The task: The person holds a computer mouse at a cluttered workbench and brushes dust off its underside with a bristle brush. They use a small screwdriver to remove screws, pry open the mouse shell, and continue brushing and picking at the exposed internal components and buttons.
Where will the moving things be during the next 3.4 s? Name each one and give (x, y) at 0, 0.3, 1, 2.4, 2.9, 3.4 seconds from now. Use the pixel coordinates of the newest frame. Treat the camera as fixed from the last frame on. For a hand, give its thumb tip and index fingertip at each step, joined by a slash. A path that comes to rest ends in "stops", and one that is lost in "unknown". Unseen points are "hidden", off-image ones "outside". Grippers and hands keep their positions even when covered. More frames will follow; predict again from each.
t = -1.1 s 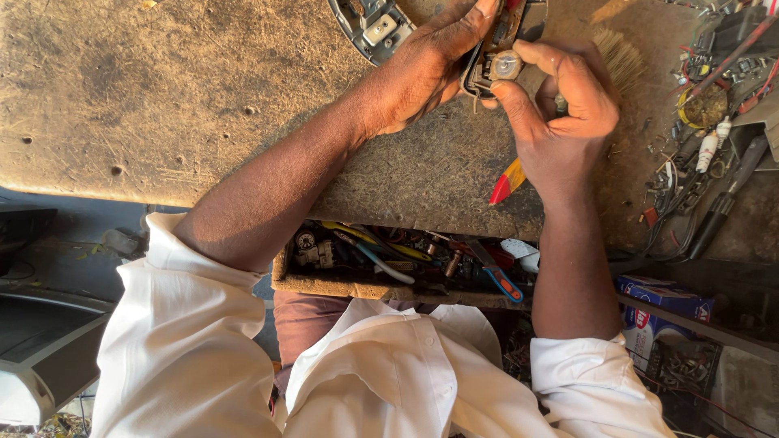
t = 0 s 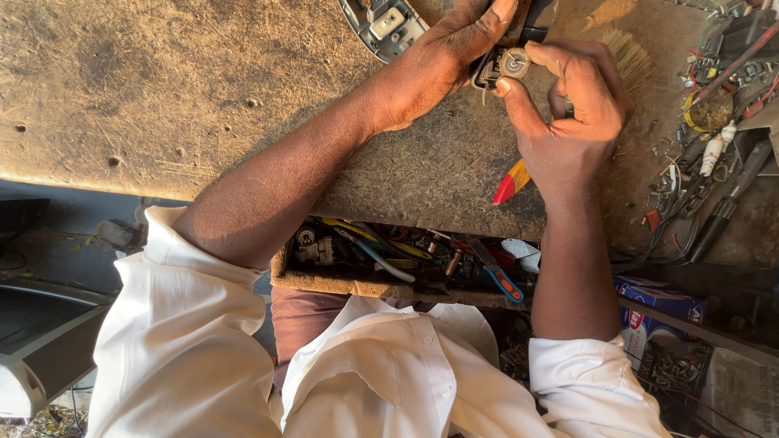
black device body with exposed metal parts: (499, 46) (502, 45) (510, 51) (497, 53) (481, 58) (465, 58)
small round metal knob: (514, 62) (518, 61) (535, 53) (510, 66) (518, 53) hidden
left hand: (489, 24)/outside (499, 18)/outside (495, 19)/outside (505, 41)/outside (488, 33)/(482, 15) (478, 27)/(458, 27)
right hand: (501, 81)/(530, 50) (508, 80)/(539, 53) (531, 72)/(549, 49) (508, 78)/(522, 47) (514, 72)/(535, 44) (482, 74)/(495, 43)

